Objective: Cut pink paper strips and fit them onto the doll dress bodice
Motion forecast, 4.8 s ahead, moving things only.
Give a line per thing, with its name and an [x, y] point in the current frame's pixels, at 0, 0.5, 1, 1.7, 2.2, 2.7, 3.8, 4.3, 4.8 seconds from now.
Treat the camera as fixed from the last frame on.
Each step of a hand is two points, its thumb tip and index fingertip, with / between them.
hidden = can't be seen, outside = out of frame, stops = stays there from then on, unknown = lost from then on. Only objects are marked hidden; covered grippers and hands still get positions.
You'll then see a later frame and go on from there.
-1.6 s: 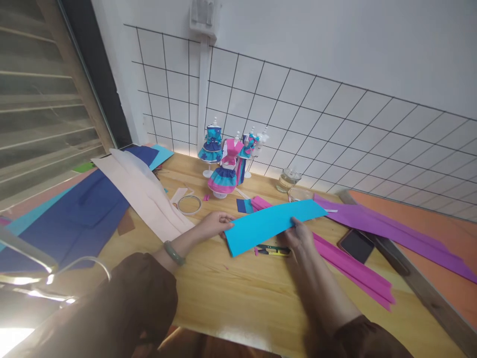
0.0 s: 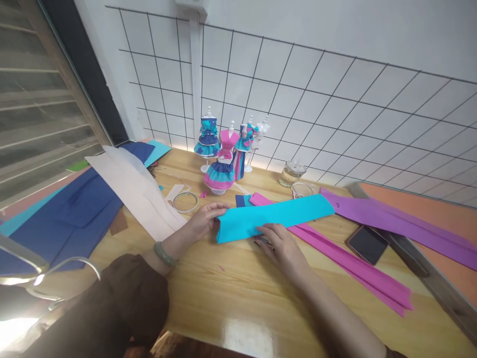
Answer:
turquoise folded paper sheet: [274, 217] [271, 220] [280, 224] [288, 232] [287, 232] [287, 227] [282, 226] [271, 223] [271, 223]
left hand: [228, 211]/[230, 207] [232, 232]/[241, 226] [235, 242]/[248, 241] [241, 255]/[242, 244] unknown
right hand: [261, 242]/[255, 230] [280, 211]/[269, 201] [304, 227]/[298, 222] [303, 246]/[292, 242] [296, 245]/[289, 244] [304, 236]/[295, 230] [300, 227]/[294, 223] [300, 233]/[291, 229] [299, 237]/[297, 231]

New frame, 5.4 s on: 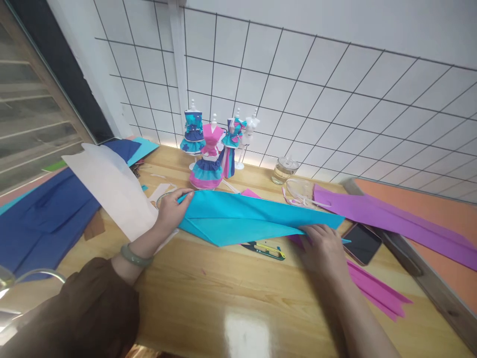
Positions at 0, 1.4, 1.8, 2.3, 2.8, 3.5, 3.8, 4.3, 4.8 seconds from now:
turquoise folded paper sheet: [253, 218] [247, 216] [246, 216] [247, 217] [245, 217] [246, 218] [246, 218] [242, 217] [241, 220]
yellow and black thread snips: [265, 250] [256, 248] [252, 252] [244, 242] [248, 287] [209, 269] [198, 278] [280, 196] [291, 192]
left hand: [192, 193]/[194, 192] [220, 224]/[223, 225] [221, 225]/[223, 225] [221, 226]/[224, 226] [222, 226]/[224, 226] [221, 226]/[223, 227] [221, 226]/[223, 227] [221, 233]/[224, 230] [217, 237]/[222, 237]
right hand: [302, 235]/[297, 230] [258, 256]/[250, 250] [246, 260]/[243, 242] [241, 243]/[242, 243] [241, 287]/[241, 294] [208, 270]/[210, 272] [212, 272]/[208, 274] [275, 203]/[274, 206] [289, 196]/[289, 198]

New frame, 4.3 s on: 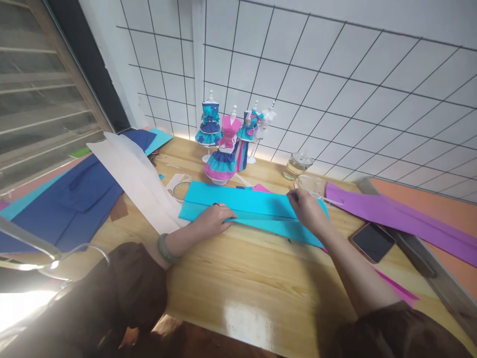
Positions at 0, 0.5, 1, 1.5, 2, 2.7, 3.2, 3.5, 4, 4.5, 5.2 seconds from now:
turquoise folded paper sheet: [255, 209] [254, 211] [255, 211] [256, 212] [253, 207] [254, 223] [259, 232] [258, 232] [260, 219] [261, 219] [256, 230]
yellow and black thread snips: [297, 189] [305, 187] [330, 199] [339, 217] [346, 227] stops
left hand: [234, 222]/[237, 220] [230, 226]/[235, 226] [229, 226]/[234, 227] [230, 225]/[236, 225] [230, 213]/[237, 211] [220, 228]/[227, 231] [208, 234]/[211, 238] [225, 243]/[231, 236] [245, 218]/[233, 225] [246, 220]/[232, 225] [239, 247]/[245, 249]
right hand: [288, 197]/[286, 200] [301, 191]/[300, 194] [322, 198]/[323, 201] [332, 217]/[335, 215] [310, 235]/[303, 218] [336, 268]/[321, 258] [347, 293]/[332, 281] [348, 285]/[336, 272] [323, 267]/[321, 260] [292, 246]/[289, 250] [324, 209]/[320, 206]

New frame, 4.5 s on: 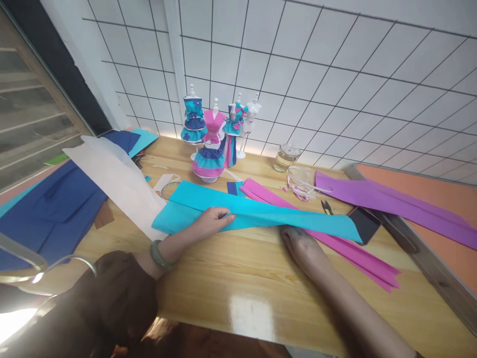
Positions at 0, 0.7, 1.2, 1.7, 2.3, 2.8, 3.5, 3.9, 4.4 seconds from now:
turquoise folded paper sheet: [251, 214] [248, 225] [248, 226] [249, 226] [244, 224] [250, 225] [248, 223] [251, 219] [253, 218]
left hand: [236, 216]/[222, 222] [231, 244]/[238, 244] [234, 246]/[238, 248] [234, 246]/[238, 248] [235, 246]/[238, 249] [233, 245]/[236, 244] [221, 240]/[228, 242] [206, 224]/[203, 226] [190, 206]/[177, 207]
right hand: [284, 237]/[282, 241] [313, 198]/[309, 196] [322, 203]/[319, 197] unknown

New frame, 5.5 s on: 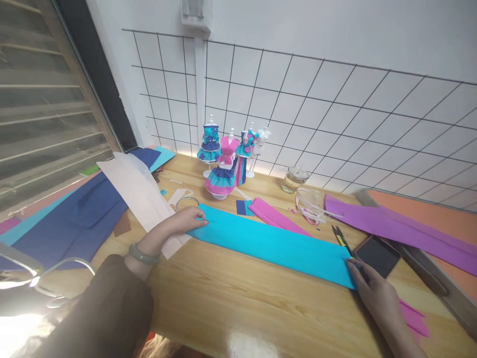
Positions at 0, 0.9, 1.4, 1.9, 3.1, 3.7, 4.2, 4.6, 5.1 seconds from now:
turquoise folded paper sheet: [270, 244] [271, 243] [271, 243] [271, 244] [277, 245] [279, 242] [274, 238] [271, 237] [286, 221]
left hand: [209, 222]/[201, 226] [208, 217]/[199, 223] [184, 197]/[180, 202] unknown
right hand: [348, 268]/[346, 264] [349, 268]/[347, 262] [348, 268]/[348, 263] [348, 268]/[348, 262] [353, 267]/[353, 260] [356, 252]/[355, 242] [313, 249]/[310, 236] [294, 254]/[279, 245] [324, 243]/[311, 222]

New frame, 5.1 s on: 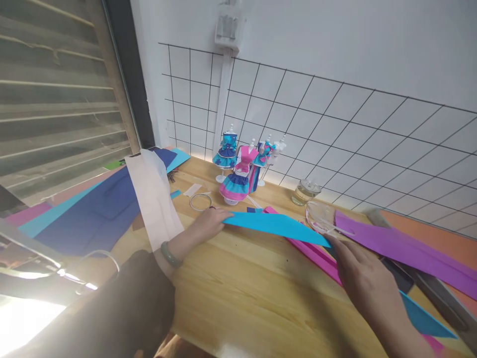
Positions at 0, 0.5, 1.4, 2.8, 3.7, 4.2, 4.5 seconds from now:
turquoise folded paper sheet: [300, 233] [299, 276] [333, 271] [335, 261] stops
pale pink paper sheet: [155, 197] [155, 197] [153, 199] [230, 249] [253, 256] [255, 254] [255, 253]
left hand: [221, 221]/[236, 216] [231, 214]/[232, 213] [177, 204]/[179, 197] [222, 211]/[225, 210] [236, 218]/[238, 220] stops
right hand: [339, 257]/[326, 235] [333, 285]/[334, 290] [299, 263]/[294, 257] [302, 293]/[294, 262] [324, 273]/[323, 265] [344, 266]/[339, 261] [338, 287]/[341, 265]

